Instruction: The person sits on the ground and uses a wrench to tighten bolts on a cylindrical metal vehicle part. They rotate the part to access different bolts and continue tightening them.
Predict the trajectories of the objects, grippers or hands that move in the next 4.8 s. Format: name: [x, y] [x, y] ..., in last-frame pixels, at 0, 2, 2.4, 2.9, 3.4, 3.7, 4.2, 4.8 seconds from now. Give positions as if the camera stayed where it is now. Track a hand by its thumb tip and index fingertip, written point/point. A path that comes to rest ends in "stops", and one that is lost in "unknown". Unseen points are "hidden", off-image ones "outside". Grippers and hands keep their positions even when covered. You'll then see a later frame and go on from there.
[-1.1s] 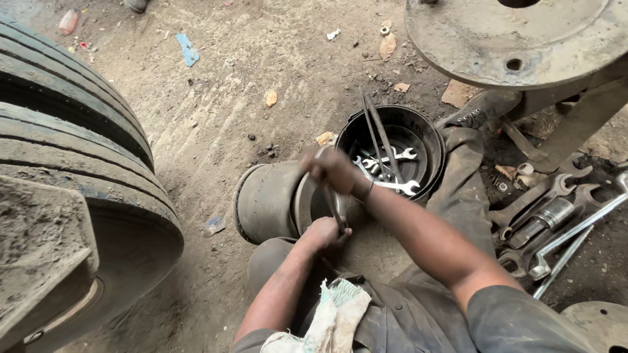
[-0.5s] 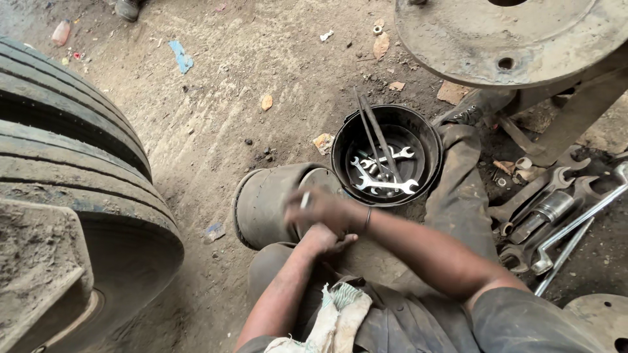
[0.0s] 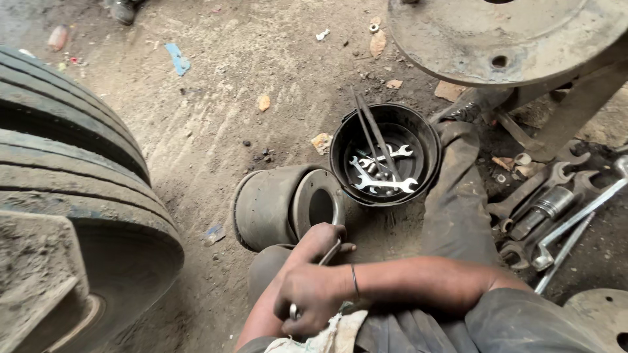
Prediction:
cylindrical rubber and metal vehicle part: [286, 206] [275, 209] [274, 206] [274, 210] [279, 210] stops
long offset ring wrench: [316, 275] [310, 206] [306, 273] [320, 199] [304, 240] [318, 197] [308, 273] [323, 192]
right hand: [288, 313]/[291, 309] [295, 191]/[304, 196] [283, 322]/[285, 310] [308, 149]/[309, 163] [282, 261]/[277, 250] [301, 152]/[304, 167] [281, 325]/[286, 315] [304, 160]/[305, 168]

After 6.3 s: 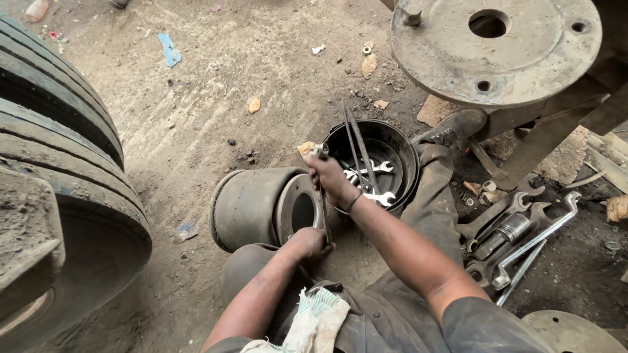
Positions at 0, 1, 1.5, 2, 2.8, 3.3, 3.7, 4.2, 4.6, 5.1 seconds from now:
cylindrical rubber and metal vehicle part: [269, 208] [270, 208] [270, 212] [270, 210] [271, 208] [273, 206] [273, 208] [272, 208] [271, 205] [280, 198]
long offset ring wrench: [323, 196] [299, 260] [327, 196] [312, 211] [320, 199] [303, 274] [325, 198] [337, 199] [302, 255] [364, 211]
left hand: [334, 246]/[323, 241] [326, 249]/[321, 246] [329, 245]/[323, 241] [331, 244]/[326, 242] [325, 247]/[322, 243] [324, 247]/[321, 243] [327, 248]/[322, 243] [324, 246]/[322, 239] [322, 251]/[318, 245] [324, 240]/[325, 235]
right hand: [306, 159]/[309, 167] [289, 267]/[297, 266] [312, 177]/[313, 187] [297, 213]/[299, 221] [309, 189]/[308, 202] [293, 286]/[292, 276] [312, 190]/[312, 202] [322, 198]/[325, 202] [303, 260]/[307, 249] [354, 206]/[357, 214]

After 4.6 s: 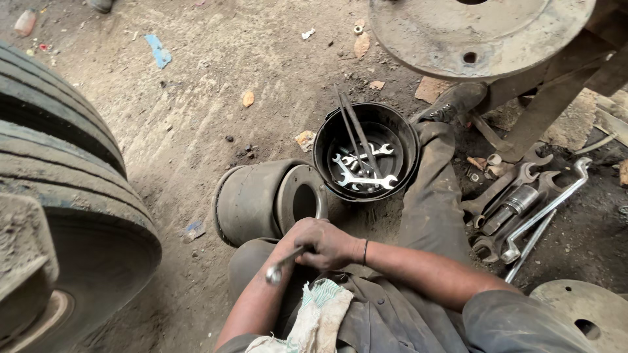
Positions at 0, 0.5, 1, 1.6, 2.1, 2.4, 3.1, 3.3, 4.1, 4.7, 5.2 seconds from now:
cylindrical rubber and metal vehicle part: [271, 202] [276, 196] [284, 194] [288, 198] [285, 197] stops
long offset ring wrench: [298, 253] [364, 199] [367, 213] [369, 220] [368, 217] [367, 218] [367, 220] [369, 218] [366, 217] stops
left hand: [327, 243]/[323, 236] [325, 233]/[326, 227] [329, 234]/[324, 222] [323, 234]/[317, 232] [319, 235]/[316, 232] [319, 231]/[317, 227] [320, 230]/[315, 228] [319, 232]/[316, 225] [313, 232]/[311, 224] [310, 228]/[310, 226] [314, 227]/[312, 224]
right hand: [300, 258]/[303, 247] [353, 196]/[357, 202] [359, 214]/[364, 222] [360, 219]/[364, 225] [359, 220]/[364, 226] [359, 221]/[364, 227] [358, 222]/[363, 227] [359, 221]/[363, 226] [358, 221]/[363, 226] [357, 221]/[362, 226] [355, 216]/[362, 224]

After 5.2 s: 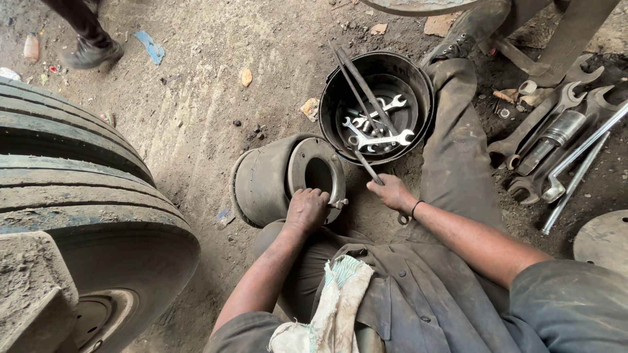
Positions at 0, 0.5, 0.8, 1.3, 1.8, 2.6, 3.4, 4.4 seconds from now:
long offset ring wrench: [378, 180] [379, 182] [379, 184] [346, 193] [332, 202] [342, 202] stops
right hand: [369, 184]/[378, 192] [371, 190]/[377, 195] [371, 191]/[377, 195] [333, 202]/[345, 207] [332, 210]/[336, 207] [329, 210]/[336, 217] [331, 210]/[343, 212] [333, 212]/[343, 206]

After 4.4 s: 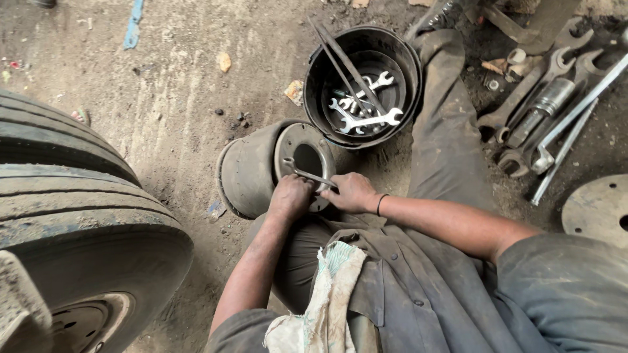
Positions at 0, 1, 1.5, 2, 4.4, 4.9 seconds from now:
cylindrical rubber and metal vehicle part: [275, 169] [279, 157] [282, 155] [284, 152] [261, 153] [271, 153]
long offset ring wrench: [331, 183] [324, 179] [345, 173] [350, 168] hidden [371, 123]
long metal bolt: hidden hidden [341, 183] [335, 172] hidden hidden
left hand: [308, 192]/[308, 192] [307, 187]/[306, 185] [328, 184]/[325, 179] [322, 161]/[319, 156] [328, 168]/[321, 160] [317, 192]/[306, 188]
right hand: [323, 196]/[333, 190] [327, 191]/[330, 184] [348, 190]/[345, 179] [343, 184]/[345, 181] unknown

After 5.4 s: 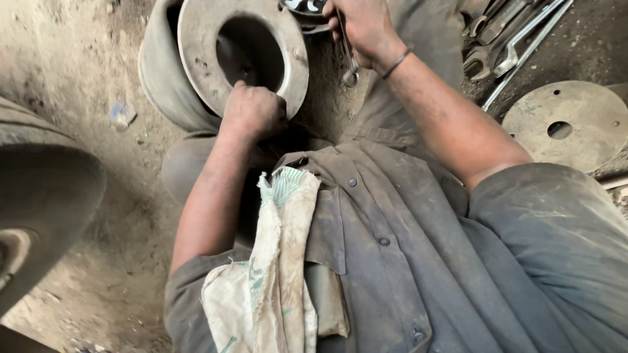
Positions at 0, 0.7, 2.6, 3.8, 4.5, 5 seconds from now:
cylindrical rubber and metal vehicle part: [226, 61] [221, 52] [220, 66] stops
long offset ring wrench: [342, 27] [303, 40] hidden [245, 55] [286, 86] [279, 62]
left hand: [280, 117]/[275, 115] [291, 109]/[270, 113] [286, 106]/[275, 102] [286, 114]/[269, 86] [283, 106]/[275, 103] [279, 103]/[271, 102]
right hand: outside/[329, 10] [303, 24]/[299, 35] unknown

